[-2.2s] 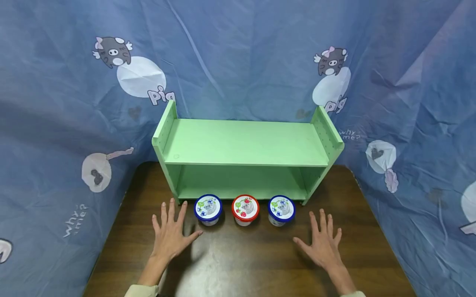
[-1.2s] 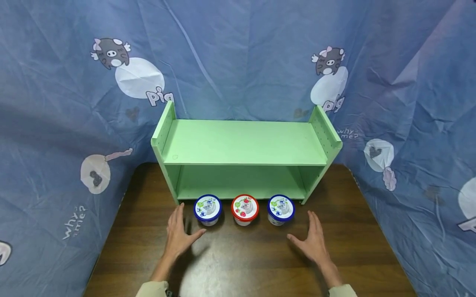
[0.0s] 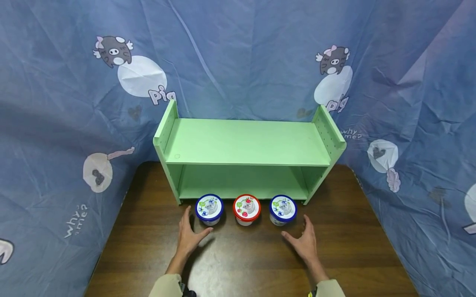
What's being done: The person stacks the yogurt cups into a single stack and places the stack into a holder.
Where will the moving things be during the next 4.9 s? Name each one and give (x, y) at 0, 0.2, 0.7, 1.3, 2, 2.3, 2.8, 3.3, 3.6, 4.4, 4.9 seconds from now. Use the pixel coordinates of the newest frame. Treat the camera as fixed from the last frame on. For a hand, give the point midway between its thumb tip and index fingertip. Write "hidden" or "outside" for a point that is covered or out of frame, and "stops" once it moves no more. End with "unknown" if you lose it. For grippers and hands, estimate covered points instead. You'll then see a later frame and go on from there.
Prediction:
blue-lidded yogurt cup: (283, 210) (283, 210) (283, 210) (283, 210) (283, 210) (283, 210) (284, 209) (283, 207) (281, 203) (267, 197) (256, 196)
right hand: (289, 220) (289, 219) (285, 217) (283, 214) (281, 211) (280, 211) (282, 211) (281, 208) (279, 205) (265, 197) (257, 196)

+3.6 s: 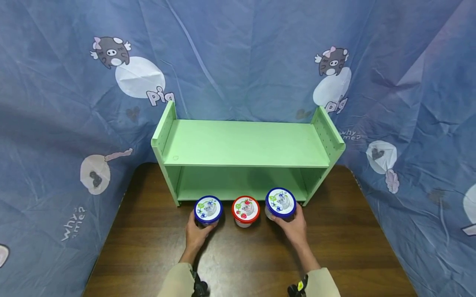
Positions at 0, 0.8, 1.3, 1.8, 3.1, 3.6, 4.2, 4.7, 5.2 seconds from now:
blue-lidded yogurt cup: (208, 211) (208, 211) (208, 210) (208, 211) (208, 211) (209, 212) (212, 208) (213, 204) (217, 198)
blue-lidded yogurt cup: (280, 205) (266, 198) (255, 198) (251, 199) stops
left hand: (206, 212) (206, 212) (206, 212) (206, 212) (207, 212) (207, 213) (209, 208) (211, 204) (216, 197)
right hand: (278, 206) (264, 198) (256, 198) (251, 199) stops

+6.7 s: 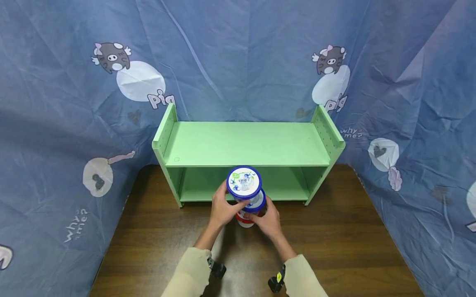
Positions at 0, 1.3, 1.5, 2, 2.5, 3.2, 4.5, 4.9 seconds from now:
left hand: (240, 187) (244, 188) (244, 188) (240, 188) (235, 188) (223, 187) (184, 175) (176, 171)
right hand: (250, 201) (251, 201) (251, 201) (251, 201) (254, 201) (256, 205) (254, 214) (251, 215)

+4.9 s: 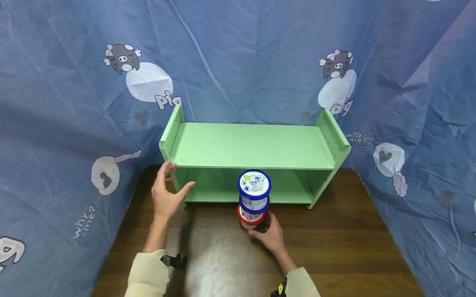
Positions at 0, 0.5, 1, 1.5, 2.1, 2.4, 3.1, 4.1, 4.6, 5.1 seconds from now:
blue-lidded yogurt cup: (254, 190) (254, 190) (254, 190) (254, 190) (254, 190) (254, 190) (254, 189) (254, 191) (256, 195) (260, 199)
blue-lidded yogurt cup: (253, 210) (253, 210) (253, 210) (253, 210) (253, 210) (253, 210) (253, 211) (253, 213) (256, 217) (259, 221)
red-lidded yogurt cup: (251, 221) (251, 221) (251, 221) (251, 221) (251, 221) (252, 221) (252, 221) (253, 223) (255, 227) (257, 230)
left hand: (182, 171) (171, 164) (170, 155) (173, 149) stops

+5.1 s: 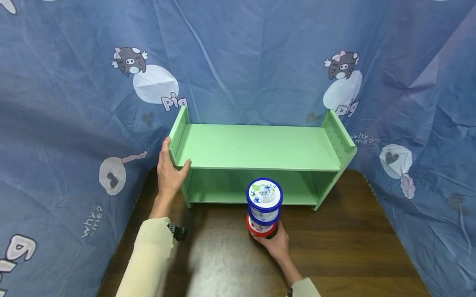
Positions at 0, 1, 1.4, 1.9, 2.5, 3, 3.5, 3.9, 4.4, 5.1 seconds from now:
blue-lidded yogurt cup: (264, 200) (269, 189) (270, 181) (274, 172) (274, 155) (278, 133) (281, 107) (277, 98) (271, 93) (262, 88)
blue-lidded yogurt cup: (263, 222) (267, 214) (267, 207) (270, 200) (271, 184) (274, 165) (276, 143) (273, 134) (269, 127) (261, 123)
red-lidded yogurt cup: (262, 231) (264, 224) (263, 220) (265, 213) (266, 201) (267, 185) (269, 165) (267, 157) (263, 150) (258, 145)
right hand: (260, 222) (261, 215) (261, 213) (264, 207) (265, 195) (265, 180) (267, 162) (265, 153) (262, 148) (257, 143)

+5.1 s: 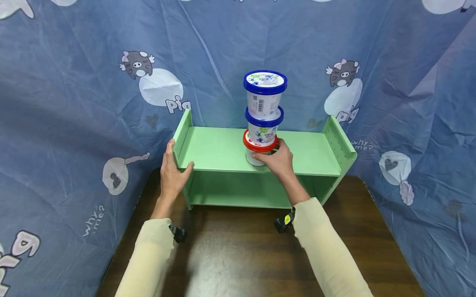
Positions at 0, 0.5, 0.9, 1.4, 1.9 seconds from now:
right hand: (259, 147) (258, 146) (258, 146) (262, 145) (268, 150)

